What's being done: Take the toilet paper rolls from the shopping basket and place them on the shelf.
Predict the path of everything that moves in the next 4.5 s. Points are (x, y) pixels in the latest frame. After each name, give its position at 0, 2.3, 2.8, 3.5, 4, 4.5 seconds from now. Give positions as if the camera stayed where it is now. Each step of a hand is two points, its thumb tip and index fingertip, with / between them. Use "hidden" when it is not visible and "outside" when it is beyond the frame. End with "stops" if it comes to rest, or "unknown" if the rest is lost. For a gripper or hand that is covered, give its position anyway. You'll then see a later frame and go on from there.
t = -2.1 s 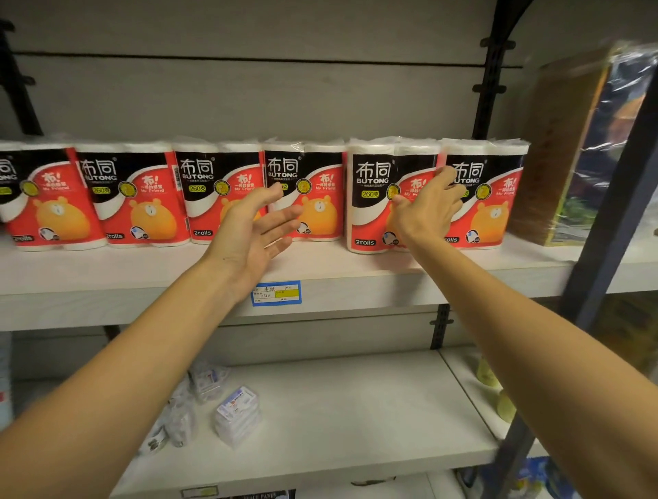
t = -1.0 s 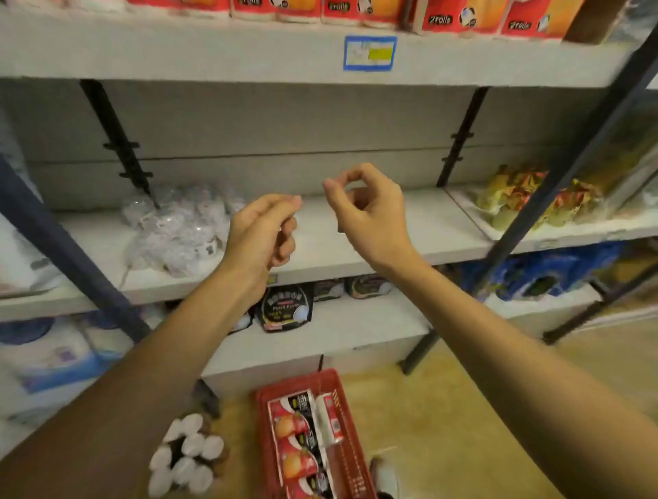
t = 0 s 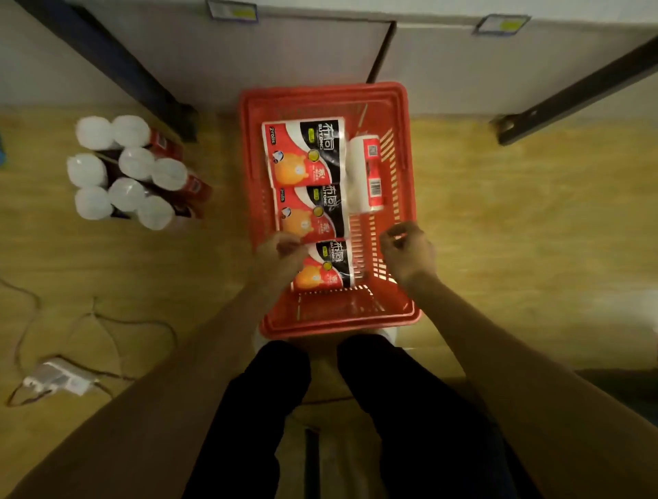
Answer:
red and black toilet paper two-pack: (304, 152) hidden (310, 209) (225, 167) hidden hidden
red and black toilet paper two-pack: (323, 265) hidden (325, 269) (402, 202) hidden hidden

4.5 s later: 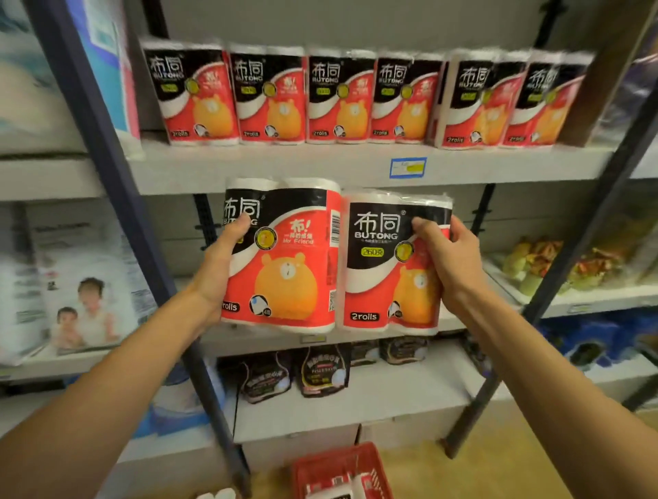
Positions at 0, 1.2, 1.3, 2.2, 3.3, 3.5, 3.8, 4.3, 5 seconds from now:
red and black toilet paper two-pack: (282, 254) (352, 74) (356, 68) (357, 80) (345, 87) (342, 85) (342, 82) (345, 92) (346, 90)
red and black toilet paper two-pack: (394, 263) (427, 79) (414, 92) (418, 94) (421, 88) stops
left hand: (251, 223)/(279, 245) (335, 38)/(349, 61) (333, 41)/(361, 59) (347, 40)/(338, 61) (336, 64)/(323, 78) (331, 65)/(320, 76) (325, 66)/(317, 70) (297, 63)/(283, 76) (223, 57)/(233, 80)
right hand: (412, 223)/(417, 218) (441, 39)/(451, 43) (426, 58)/(441, 53) (429, 94)/(440, 45) (413, 72)/(416, 60) (380, 67)/(397, 58) (348, 80)/(375, 59) (355, 96)/(384, 66) (348, 93)/(347, 88)

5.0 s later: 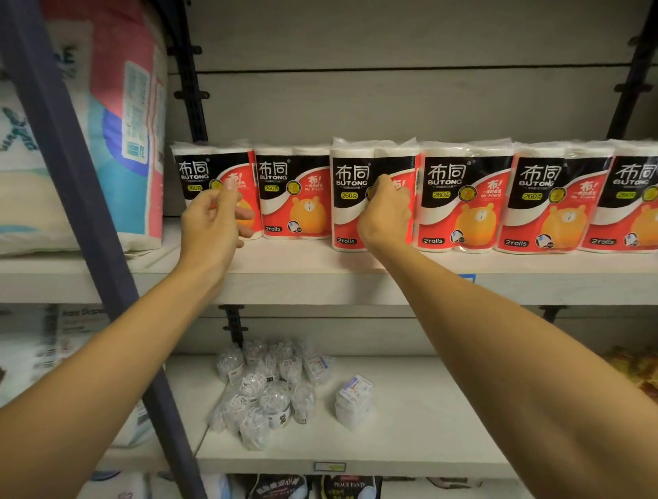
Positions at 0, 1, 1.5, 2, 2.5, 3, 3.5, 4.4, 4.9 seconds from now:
red and black toilet paper two-pack: hidden outside outside outside outside outside outside (243, 482) (188, 359)
red and black toilet paper two-pack: hidden outside outside outside outside outside outside (387, 494) (391, 369)
left hand: (227, 179)/(240, 197) outside outside outside outside outside outside (245, 481)/(229, 436) (183, 360)/(168, 324)
right hand: (374, 199)/(374, 193) outside outside outside outside outside outside (387, 486)/(426, 454) (384, 368)/(448, 337)

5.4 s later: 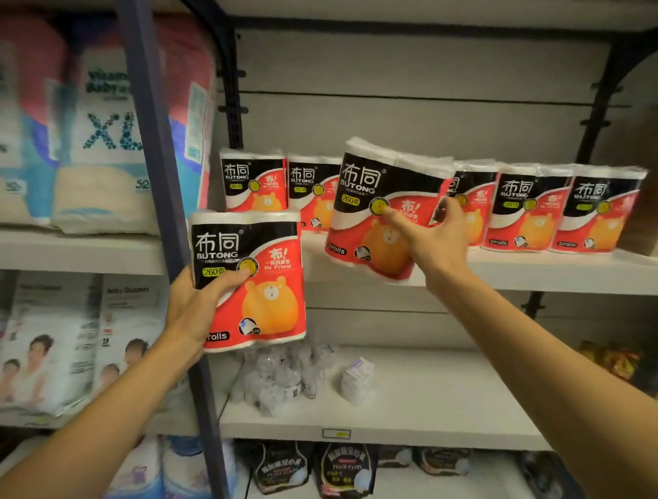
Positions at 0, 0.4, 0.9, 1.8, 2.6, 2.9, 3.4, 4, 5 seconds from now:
red and black toilet paper two-pack: (249, 280) (243, 268) (236, 243) (270, 218) (241, 185) (247, 195) (252, 194) (245, 199) (245, 199)
red and black toilet paper two-pack: (389, 211) (322, 195) (311, 196) (318, 193) stops
left hand: (251, 270)/(234, 259) (245, 259)/(232, 249) (231, 233)/(222, 221) (258, 209)/(251, 200) (201, 229)/(206, 231) (194, 226)/(200, 228) (207, 227)/(212, 229) (275, 249)/(277, 253) outside
right hand: (382, 206)/(419, 199) (314, 192)/(343, 184) (313, 194)/(348, 180) (270, 218)/(293, 188) (229, 188)/(268, 170) (246, 195)/(274, 160) (254, 201)/(236, 155) (296, 220)/(302, 227) outside

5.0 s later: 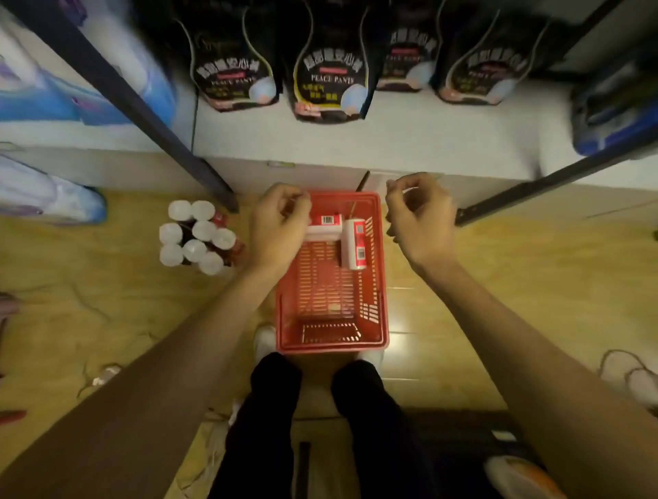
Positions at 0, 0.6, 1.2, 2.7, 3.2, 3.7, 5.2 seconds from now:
left hand: (304, 198)/(309, 201) (320, 239)/(320, 228) (318, 253)/(313, 231) unknown
right hand: (390, 184)/(390, 194) (350, 248)/(361, 243) (342, 254)/(362, 238) unknown

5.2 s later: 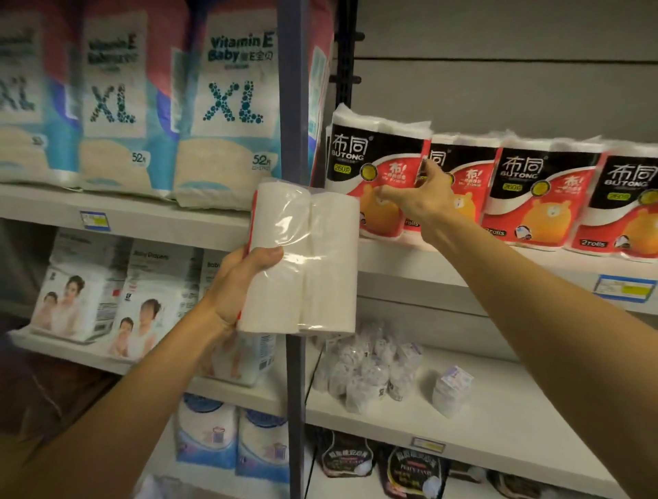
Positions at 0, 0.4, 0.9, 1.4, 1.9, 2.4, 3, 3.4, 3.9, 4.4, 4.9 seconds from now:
red and black toilet paper two-pack: (301, 259) (303, 258) (330, 251) (459, 204) outside (620, 209) (484, 179) (463, 187) (458, 189) (480, 192) hidden
red and black toilet paper two-pack: (376, 175) (363, 179) (367, 180) (367, 180) (367, 180) (367, 180) (367, 180) (367, 180) (367, 180) (367, 180) hidden
left hand: (280, 257)/(287, 250) (282, 258)/(290, 249) (309, 252)/(310, 232) (490, 210)/(415, 171) (610, 193)/(591, 164) (470, 201)/(509, 218) (354, 236)/(376, 241) (346, 248)/(366, 250) (363, 261)/(382, 262) (389, 278)/(407, 282) (339, 452)/(354, 459)
right hand: (372, 189)/(405, 164) (362, 193)/(395, 166) (412, 189)/(438, 175) (515, 186)/(515, 175) (651, 167)/(600, 188) (624, 176)/(641, 169) (496, 166)/(524, 149) (461, 198)/(488, 168) (454, 216)/(488, 175) (477, 250)/(482, 256) (392, 430)/(397, 433)

